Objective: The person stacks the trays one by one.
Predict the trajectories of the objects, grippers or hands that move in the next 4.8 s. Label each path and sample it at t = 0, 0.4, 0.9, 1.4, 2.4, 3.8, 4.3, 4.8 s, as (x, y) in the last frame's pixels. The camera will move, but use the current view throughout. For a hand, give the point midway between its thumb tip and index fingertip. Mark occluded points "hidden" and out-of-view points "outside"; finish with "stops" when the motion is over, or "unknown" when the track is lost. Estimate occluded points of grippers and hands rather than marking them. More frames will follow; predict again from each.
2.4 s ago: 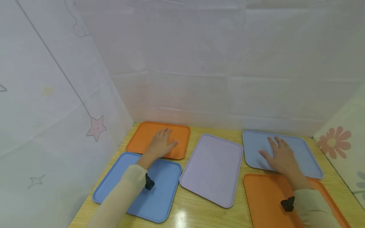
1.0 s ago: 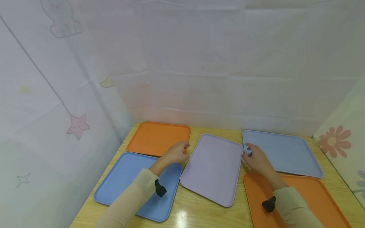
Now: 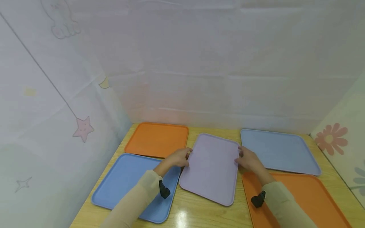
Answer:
left hand: (186, 157) (184, 163) (183, 165) (183, 161) (146, 161) (123, 158) (121, 161) (115, 163)
right hand: (233, 154) (232, 152) (229, 151) (229, 152) (230, 158) stops

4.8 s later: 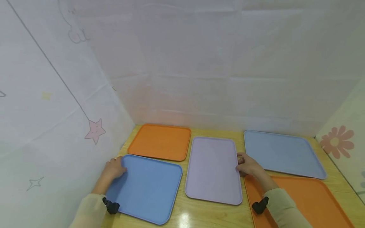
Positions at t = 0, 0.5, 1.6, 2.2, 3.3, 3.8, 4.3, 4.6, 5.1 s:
bright blue tray: (141, 188) (145, 189) (166, 162) (191, 149) (208, 143) (209, 144) (210, 152) (209, 161) (210, 167)
left hand: (118, 164) (115, 162) (125, 154) (148, 149) (166, 147) (169, 150) (170, 154) (172, 153) (180, 154)
right hand: (232, 162) (232, 162) (233, 162) (230, 157) (224, 154) (229, 154) (233, 154) (233, 157) (234, 159)

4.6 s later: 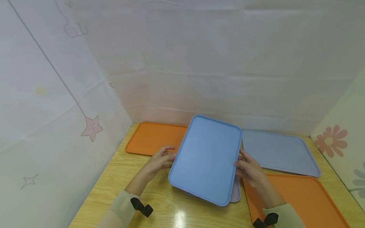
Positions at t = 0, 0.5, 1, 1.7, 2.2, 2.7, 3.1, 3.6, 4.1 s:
bright blue tray: (208, 159) (209, 165) (212, 164) (212, 163) (213, 164) stops
left hand: (170, 151) (179, 152) (182, 152) (184, 151) (185, 152) (184, 153) (184, 156) (184, 161) (184, 161)

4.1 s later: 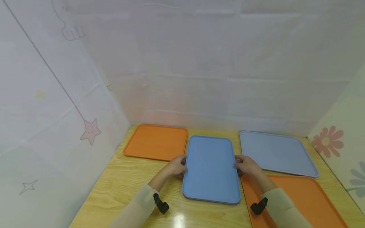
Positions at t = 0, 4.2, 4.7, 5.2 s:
orange tray: (296, 204) hidden hidden (250, 165)

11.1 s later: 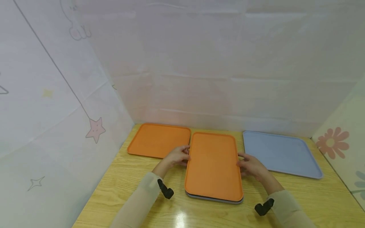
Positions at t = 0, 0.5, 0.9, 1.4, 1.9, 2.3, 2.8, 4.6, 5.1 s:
left hand: (186, 152) (187, 154) (184, 154) (167, 146) (150, 139) (142, 135) (139, 134) (127, 143) (122, 140)

